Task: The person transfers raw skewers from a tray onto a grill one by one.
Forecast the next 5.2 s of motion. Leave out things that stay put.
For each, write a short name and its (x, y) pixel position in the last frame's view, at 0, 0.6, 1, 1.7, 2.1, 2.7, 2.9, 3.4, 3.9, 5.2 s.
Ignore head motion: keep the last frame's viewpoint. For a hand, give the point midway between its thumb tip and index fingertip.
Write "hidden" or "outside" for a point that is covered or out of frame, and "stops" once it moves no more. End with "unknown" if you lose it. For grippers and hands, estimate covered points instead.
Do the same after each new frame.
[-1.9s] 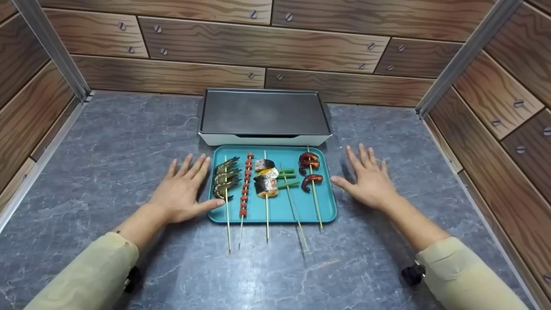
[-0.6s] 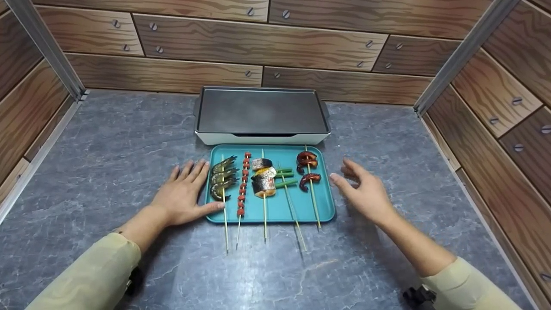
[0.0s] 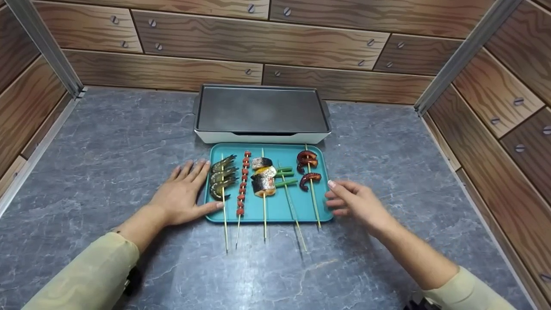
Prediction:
red octopus tentacle skewer: (310, 174) (310, 174) (310, 174) (311, 173) (312, 172) (314, 173) (314, 174) (319, 168) (322, 149) (316, 112)
right hand: (335, 187) (329, 196) (324, 204) (320, 212) (322, 212) (327, 213) (328, 214) (332, 212) (332, 193) (325, 146)

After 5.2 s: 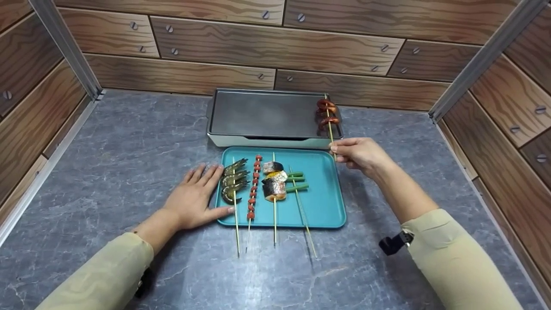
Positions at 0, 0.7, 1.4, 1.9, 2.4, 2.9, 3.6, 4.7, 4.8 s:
right hand: (337, 152) (334, 149) (334, 149) (336, 151) (341, 155) (354, 169) (336, 212) (318, 239) (317, 239)

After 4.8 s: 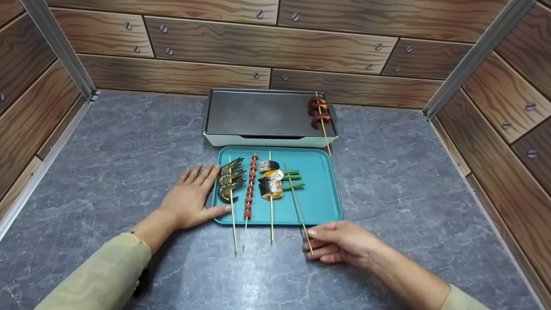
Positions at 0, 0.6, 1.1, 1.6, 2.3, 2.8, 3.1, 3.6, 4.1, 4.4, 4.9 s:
green vegetable skewer: (292, 186) (292, 186) (292, 186) (296, 185) (305, 180) (305, 177) (305, 173) (306, 153) (306, 122) (303, 112) (301, 103)
right hand: (314, 237) (309, 239) (309, 241) (313, 240) (318, 237) (319, 235) (319, 231) (319, 213) (314, 179) (310, 164) (308, 149)

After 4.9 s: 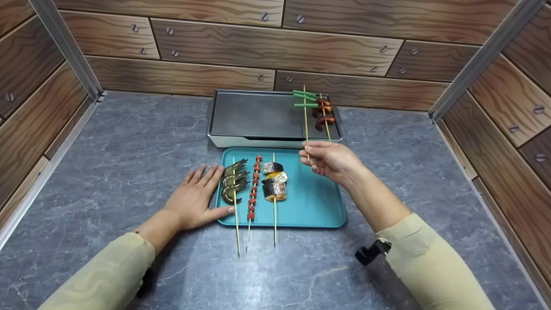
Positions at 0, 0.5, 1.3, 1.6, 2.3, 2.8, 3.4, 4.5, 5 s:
right hand: (312, 151) (310, 147) (309, 146) (308, 147) (309, 151) (310, 167) (314, 200) (287, 234) (280, 235)

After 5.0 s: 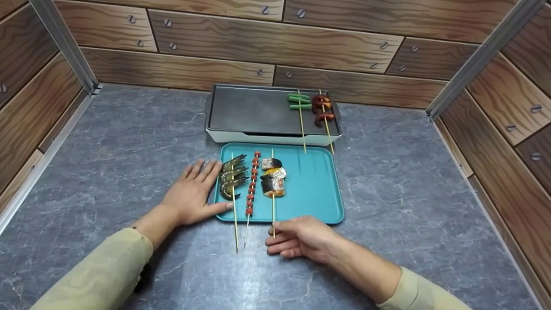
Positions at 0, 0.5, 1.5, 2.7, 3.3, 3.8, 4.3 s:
fish chunk skewer: (273, 180) (274, 180) (276, 176) (274, 137) (277, 116) (277, 110) (273, 110)
right hand: (278, 230) (279, 232) (285, 224) (287, 191) (284, 162) (283, 151) (279, 147)

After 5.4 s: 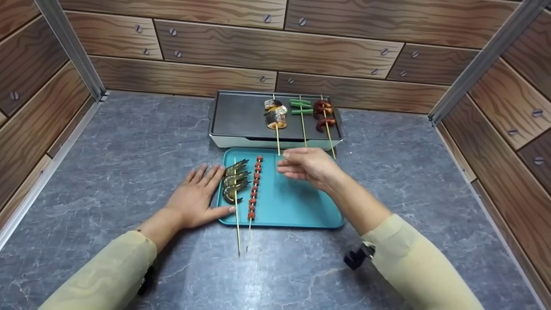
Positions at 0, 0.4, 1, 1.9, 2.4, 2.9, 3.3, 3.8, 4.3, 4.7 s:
right hand: (292, 158) (321, 173) (334, 194) (331, 200) unknown

